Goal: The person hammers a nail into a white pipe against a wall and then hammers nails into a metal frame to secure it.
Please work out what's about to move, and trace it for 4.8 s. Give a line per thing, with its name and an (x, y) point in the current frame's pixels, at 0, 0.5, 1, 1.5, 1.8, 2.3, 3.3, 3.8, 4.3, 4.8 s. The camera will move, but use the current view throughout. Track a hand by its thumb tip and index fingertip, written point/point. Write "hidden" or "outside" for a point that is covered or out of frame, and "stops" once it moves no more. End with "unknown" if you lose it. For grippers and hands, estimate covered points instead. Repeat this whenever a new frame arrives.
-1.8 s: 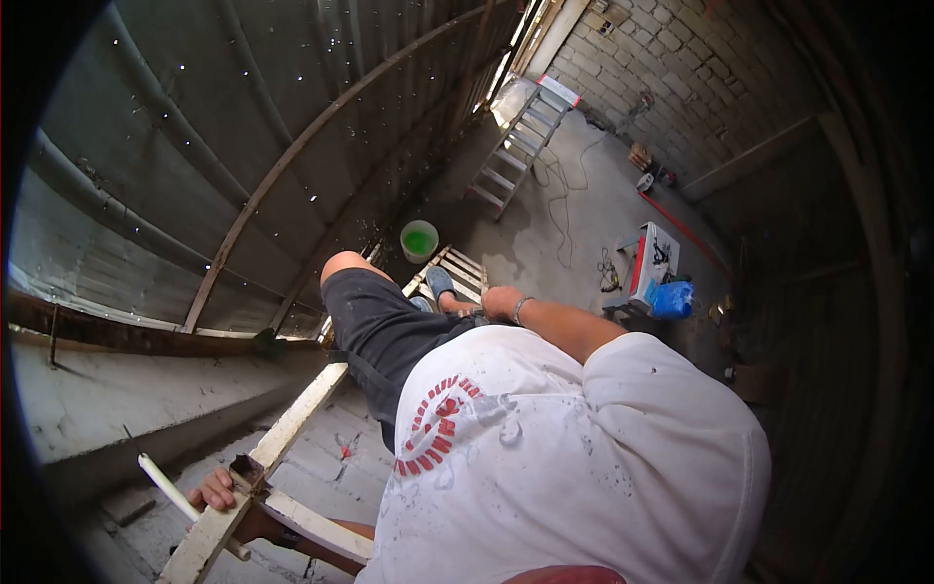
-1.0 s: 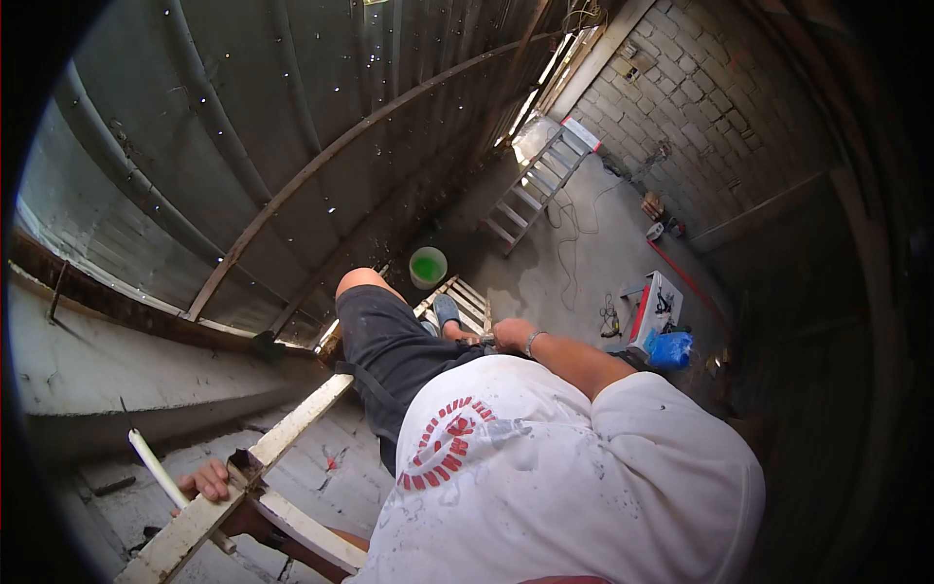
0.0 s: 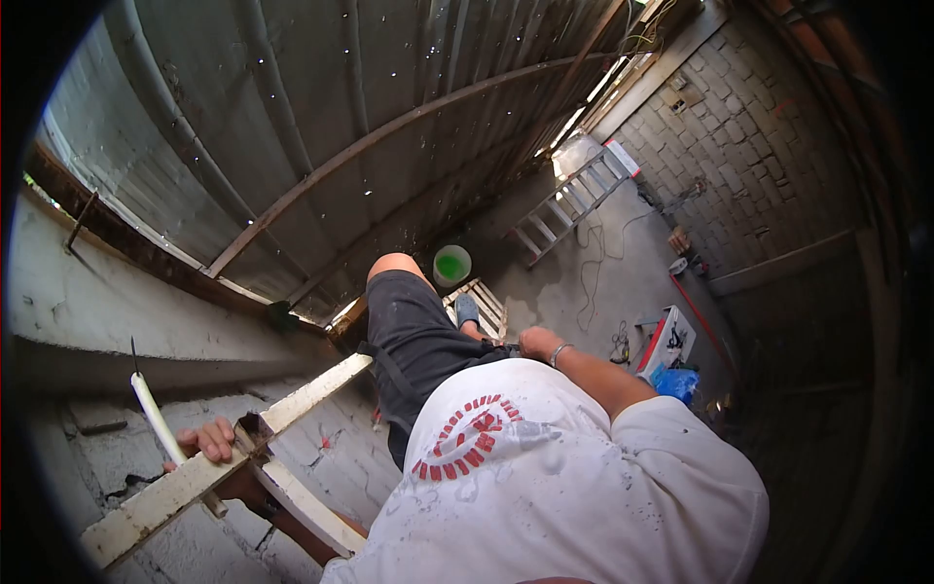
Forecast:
short white pipe with nail: (169, 445) (168, 443) (160, 403) (161, 394) (147, 404) (140, 402) (136, 394) stops
claw hammer with orange and black handle: (506, 346) (513, 291) (399, 177) (266, 301) (213, 314) (163, 332) (138, 330) (127, 318) (135, 298) (137, 357)
left hand: (167, 465)/(188, 437) (162, 460)/(187, 438) (160, 404)/(181, 383) (172, 404)/(186, 397) (160, 413)/(174, 407) (152, 409)/(168, 405) (149, 401)/(166, 397) stops
right hand: (520, 353)/(525, 348) (513, 303)/(526, 311) (395, 206)/(404, 217) (286, 321)/(294, 308) (230, 342)/(241, 328) (175, 359)/(182, 350) (141, 371)/(145, 363) (121, 362)/(134, 363) (123, 356)/(130, 353) (148, 372)/(155, 368)

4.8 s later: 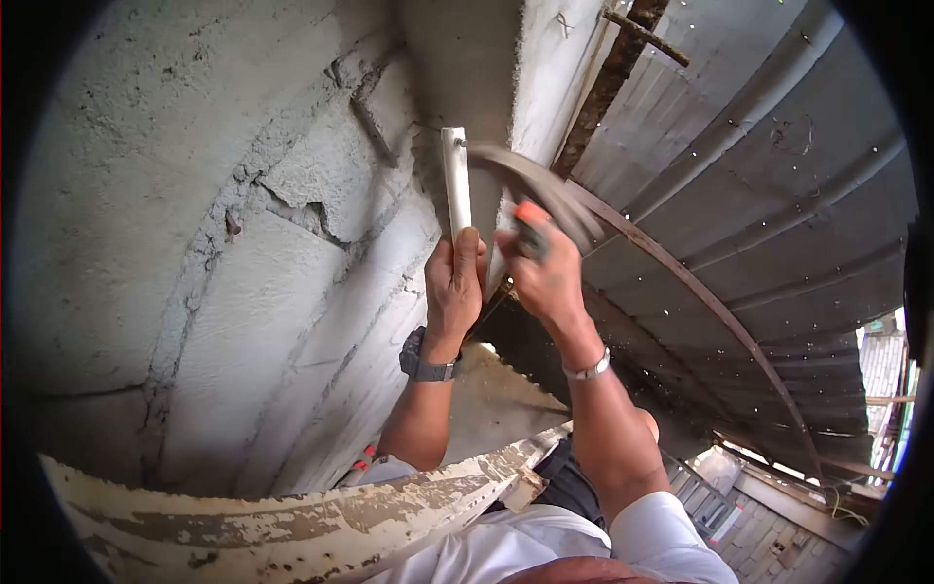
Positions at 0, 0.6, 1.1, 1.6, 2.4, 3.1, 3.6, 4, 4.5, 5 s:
claw hammer with orange and black handle: (531, 215) (639, 295) (744, 312) (642, 308) (634, 289) (560, 270) (646, 270) (678, 288) (536, 197) (583, 185)
right hand: (519, 245)/(525, 254) (550, 274)/(559, 278) (641, 255)/(624, 263) (530, 245)/(537, 254) (527, 243)/(544, 255) (541, 305)/(551, 309) (588, 289)/(594, 298) (590, 299)/(599, 288) (506, 241)/(512, 209) (544, 227)/(547, 215)

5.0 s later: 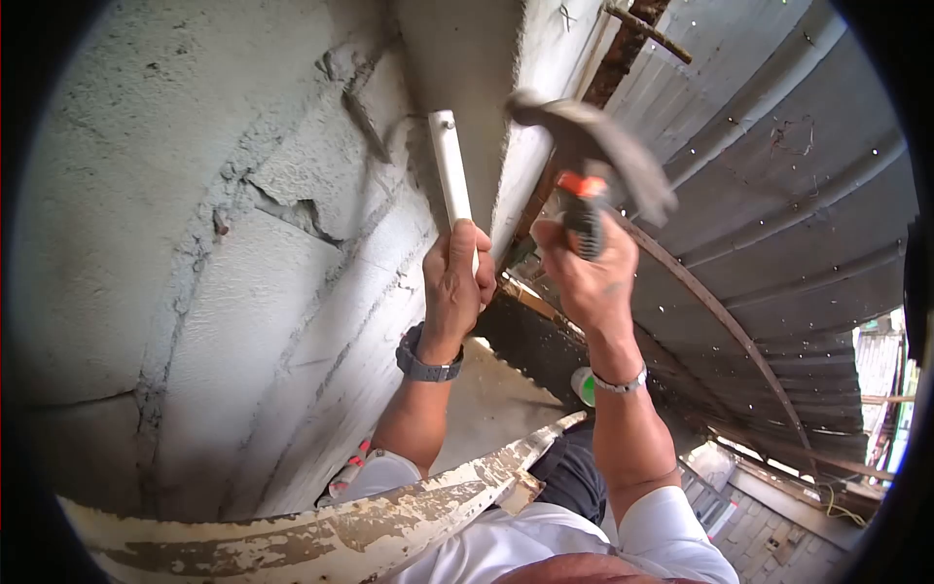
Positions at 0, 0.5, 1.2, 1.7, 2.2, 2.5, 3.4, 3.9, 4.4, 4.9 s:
short white pipe with nail: (452, 182) (455, 183) (454, 182) (459, 188) (470, 196) (481, 279) (452, 391) (492, 436) (420, 477) (331, 516)
claw hammer with orange and black handle: (584, 184) (664, 216) (538, 170) (626, 221) (622, 311) (709, 431) (574, 519) (571, 517) stops
left hand: (459, 220)/(485, 247) (458, 221)/(485, 249) (457, 221)/(486, 248) (453, 219)/(486, 245) (476, 230)/(478, 250) (489, 293)/(491, 313) (451, 368)/(476, 394) (469, 429)/(522, 426) (412, 421)/(419, 366) (365, 484)/(452, 491)
right hand: (543, 226)/(546, 214) (571, 238)/(579, 251) (520, 226)/(533, 236) (550, 247)/(564, 260) (606, 335)/(616, 308) (682, 446)/(682, 455) (569, 531)/(573, 530) (563, 531)/(567, 528) stops

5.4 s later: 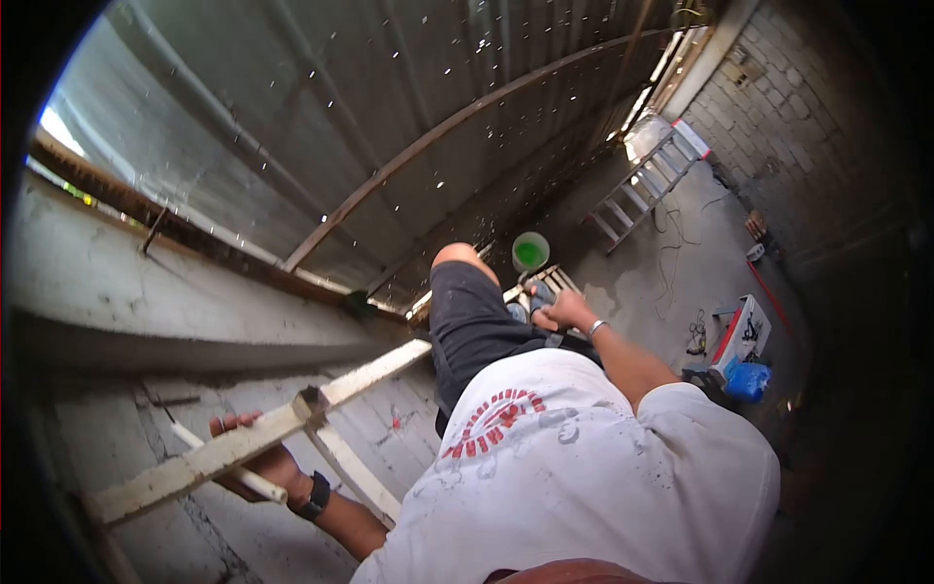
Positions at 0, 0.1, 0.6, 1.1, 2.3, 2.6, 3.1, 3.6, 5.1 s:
short white pipe with nail: (233, 470) (229, 476) (235, 473) (246, 467) stops
claw hammer with orange and black handle: (540, 299) (532, 252) (465, 242) (377, 372) (420, 344) (419, 344) (419, 343) (419, 344) (393, 325)
left hand: (214, 470)/(212, 421) (209, 485)/(203, 425) (220, 450)/(208, 421) (225, 450)/(215, 422) (223, 453)/(217, 427) stops
right hand: (541, 308)/(559, 307) (534, 274)/(550, 279) (436, 245)/(442, 254) (385, 384)/(375, 369) (430, 346)/(423, 337) (429, 344)/(422, 338) (429, 344)/(423, 336) (432, 342)/(423, 336) (394, 344)/(391, 329)

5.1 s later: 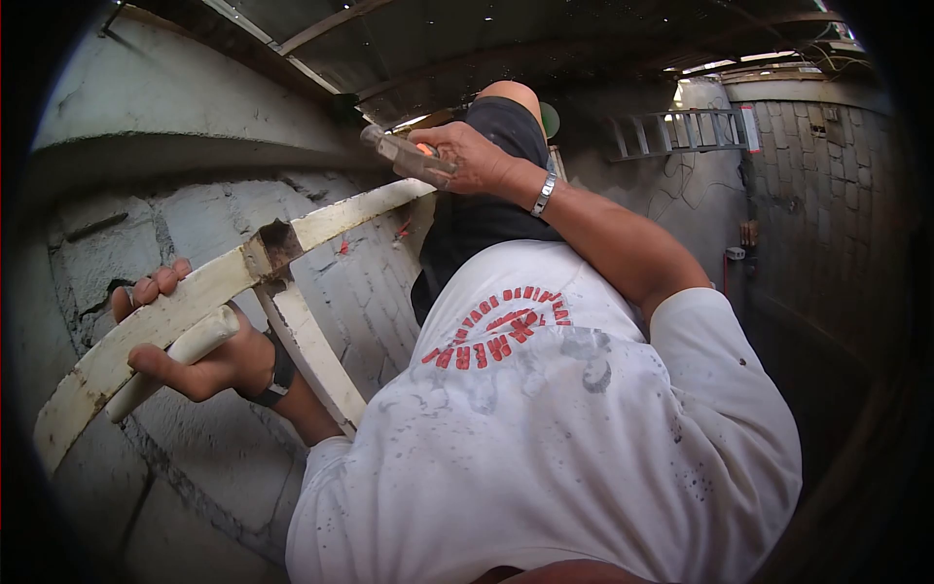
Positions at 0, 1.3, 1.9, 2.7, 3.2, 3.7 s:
short white pipe with nail: (172, 359) (152, 381) (162, 375) (295, 404) (291, 400) (294, 410)
claw hammer with orange and black handle: (417, 152) (353, 195) (370, 189) (379, 186) (384, 189) (379, 194)
left hand: (134, 361)/(128, 289) (140, 359)/(126, 285) (137, 352)/(143, 287) (299, 365)/(303, 373) (304, 353)/(307, 380) (294, 374)/(304, 382)
right hand: (411, 178)/(411, 156) (318, 188)/(334, 214) (336, 187)/(358, 209) (363, 181)/(375, 202) (367, 187)/(369, 195) (357, 191)/(333, 189)

